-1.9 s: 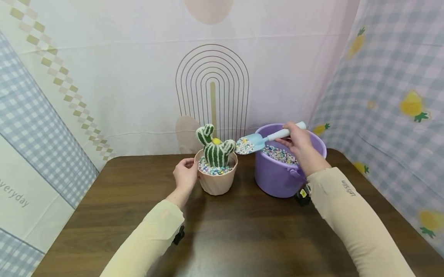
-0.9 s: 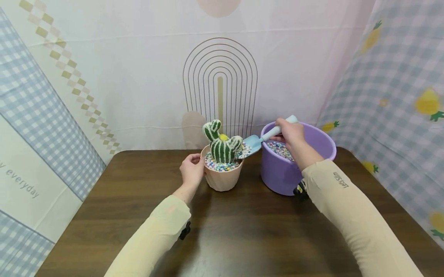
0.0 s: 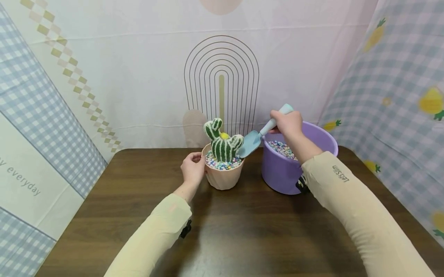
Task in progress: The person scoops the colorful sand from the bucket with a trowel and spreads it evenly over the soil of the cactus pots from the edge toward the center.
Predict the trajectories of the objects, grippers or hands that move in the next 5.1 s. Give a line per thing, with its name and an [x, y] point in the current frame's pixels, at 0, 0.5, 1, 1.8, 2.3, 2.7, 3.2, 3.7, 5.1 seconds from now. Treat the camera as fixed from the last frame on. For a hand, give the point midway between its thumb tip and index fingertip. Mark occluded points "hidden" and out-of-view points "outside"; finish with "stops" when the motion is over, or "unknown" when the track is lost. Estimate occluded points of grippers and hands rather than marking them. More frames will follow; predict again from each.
light blue trowel: [262, 133] [271, 130] [299, 121] [317, 129] [302, 143] [304, 152] [300, 147] [297, 141] [312, 133]
left hand: [206, 154] [205, 155] [216, 148] [273, 145] [272, 142] stops
right hand: [276, 116] [287, 113] [320, 107] [331, 114] [309, 132] [310, 138] [316, 131] [317, 128] [333, 123]

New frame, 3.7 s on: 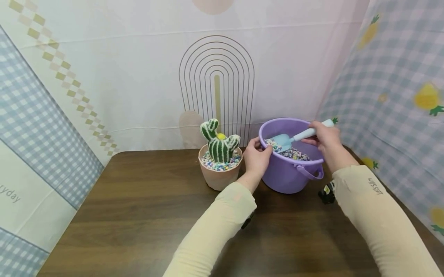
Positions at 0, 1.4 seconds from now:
light blue trowel: [293, 139] [308, 131]
right hand: [314, 126] [329, 121]

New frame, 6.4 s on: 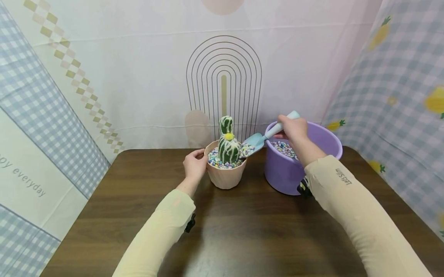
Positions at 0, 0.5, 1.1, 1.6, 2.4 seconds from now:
light blue trowel: [266, 136] [265, 131] [289, 118] [322, 128] [314, 150]
right hand: [283, 122] [280, 115] [311, 99] [340, 100] [332, 122]

